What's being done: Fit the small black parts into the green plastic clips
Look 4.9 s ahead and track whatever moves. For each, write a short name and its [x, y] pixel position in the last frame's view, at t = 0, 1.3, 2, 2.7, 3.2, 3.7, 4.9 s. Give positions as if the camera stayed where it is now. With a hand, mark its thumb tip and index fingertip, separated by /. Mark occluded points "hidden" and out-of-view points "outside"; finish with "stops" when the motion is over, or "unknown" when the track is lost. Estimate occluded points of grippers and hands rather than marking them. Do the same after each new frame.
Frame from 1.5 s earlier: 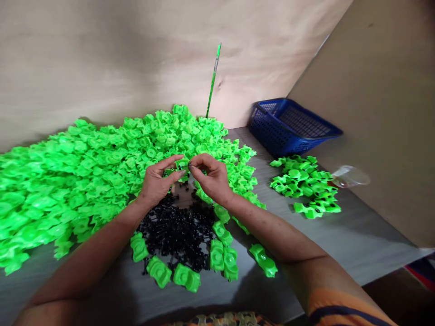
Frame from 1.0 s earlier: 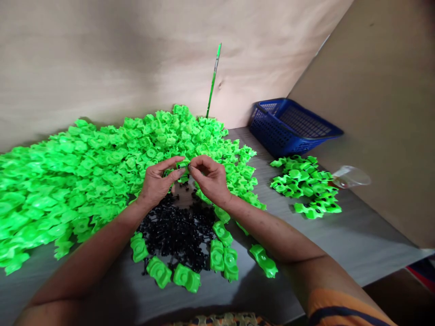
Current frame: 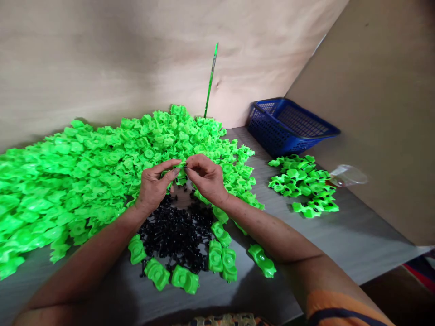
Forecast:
green plastic clip: [181, 172] [182, 172] [181, 174] [180, 173] [180, 175] [172, 178] [213, 156]
right hand: [185, 168]/[188, 173] [179, 166]/[179, 165] [176, 170]/[182, 166] [176, 171]/[181, 163] [174, 172]/[180, 166] [173, 178]/[175, 168] [209, 162]/[203, 152]

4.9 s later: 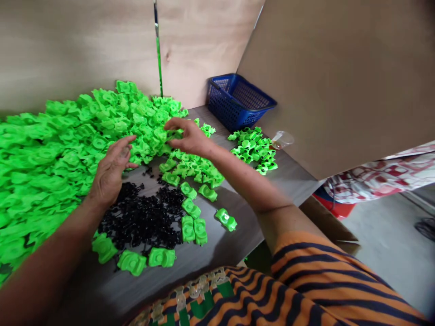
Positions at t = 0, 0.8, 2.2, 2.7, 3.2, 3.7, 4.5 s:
green plastic clip: hidden hidden [162, 152] [118, 154] [121, 156] [129, 159] [147, 160]
left hand: [128, 148]/[136, 137] [143, 160]/[146, 153] [143, 161]/[142, 151] [124, 141]/[114, 144] [129, 165]/[129, 139] [137, 170]/[134, 150] [154, 167]/[151, 148]

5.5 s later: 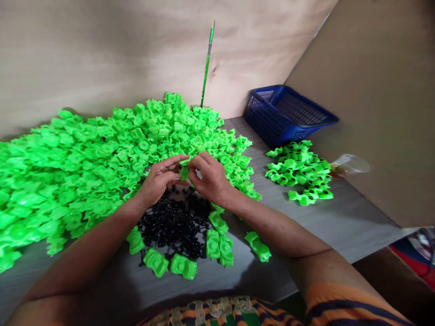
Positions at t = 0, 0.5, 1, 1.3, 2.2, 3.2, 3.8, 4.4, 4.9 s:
green plastic clip: [185, 169] [184, 169] [184, 169] [184, 169] [181, 164] [182, 168] [168, 158] [164, 157] [169, 157]
left hand: [184, 175]/[191, 160] [186, 169]/[190, 160] [185, 172]/[190, 160] [185, 176]/[190, 160] [185, 163]/[186, 154] [184, 165]/[187, 159] [169, 150]/[171, 145] [166, 155]/[165, 141] [168, 165]/[169, 144]
right hand: [191, 165]/[188, 173] [192, 166]/[188, 173] [192, 165]/[187, 173] [192, 165]/[188, 174] [189, 166]/[190, 167] [187, 164]/[190, 170] [188, 161]/[187, 166] [174, 178]/[167, 176] [187, 177]/[180, 176]

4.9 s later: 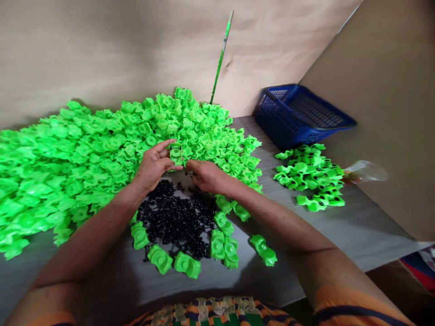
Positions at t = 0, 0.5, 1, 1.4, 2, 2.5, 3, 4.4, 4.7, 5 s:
green plastic clip: [177, 154] [184, 157] stops
left hand: [176, 162]/[177, 140] [182, 171]/[185, 143] [190, 168]/[189, 144] [191, 164]/[189, 144] [191, 164]/[187, 142] [190, 164]/[185, 141] [190, 164]/[187, 141] [188, 164]/[190, 140] [190, 163]/[189, 139] [190, 162]/[186, 139]
right hand: [193, 175]/[186, 174] [188, 167]/[188, 169] [190, 166]/[188, 169] [191, 165]/[189, 167] stops

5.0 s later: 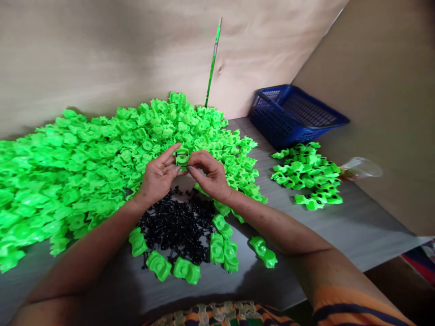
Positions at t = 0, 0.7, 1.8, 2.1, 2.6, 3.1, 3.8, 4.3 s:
green plastic clip: [181, 158] [181, 160] [169, 149] [166, 140] [168, 130] [169, 136] [170, 136] [162, 133]
small black plastic part: [185, 167] [185, 166] [172, 156] [170, 149] [172, 139] [173, 144] [172, 144] hidden
left hand: [185, 165]/[181, 143] [186, 167]/[180, 143] [174, 158]/[170, 134] [172, 150]/[165, 129] [173, 140]/[166, 117] [173, 146]/[168, 122] [175, 147]/[172, 123] [164, 142]/[160, 122]
right hand: [186, 167]/[187, 168] [180, 165]/[188, 167] [171, 157]/[176, 158] [167, 149]/[174, 149] [169, 139]/[176, 138] [171, 143]/[177, 143] [170, 146]/[176, 145] [174, 148]/[175, 145]

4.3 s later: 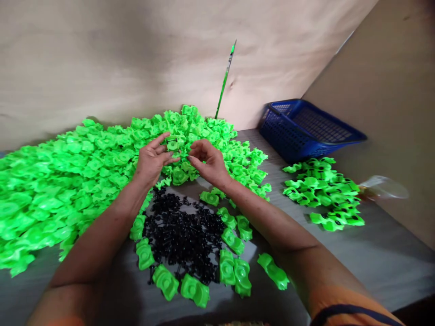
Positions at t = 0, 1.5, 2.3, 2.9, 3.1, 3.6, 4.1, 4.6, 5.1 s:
green plastic clip: [174, 145] [171, 159] [190, 163] [187, 161] [186, 161] [181, 158] stops
left hand: [176, 154]/[173, 134] [179, 159]/[176, 151] [194, 165]/[189, 162] [189, 162]/[186, 149] [196, 162]/[189, 150] [185, 154]/[182, 148] [187, 156]/[184, 149] [187, 163]/[187, 147] [187, 165]/[189, 149]
right hand: [185, 160]/[186, 156] [195, 169]/[185, 161] [194, 162]/[187, 153] [186, 149]/[195, 156] [185, 150]/[195, 157] [187, 154]/[193, 155] [192, 157]/[193, 161] stops

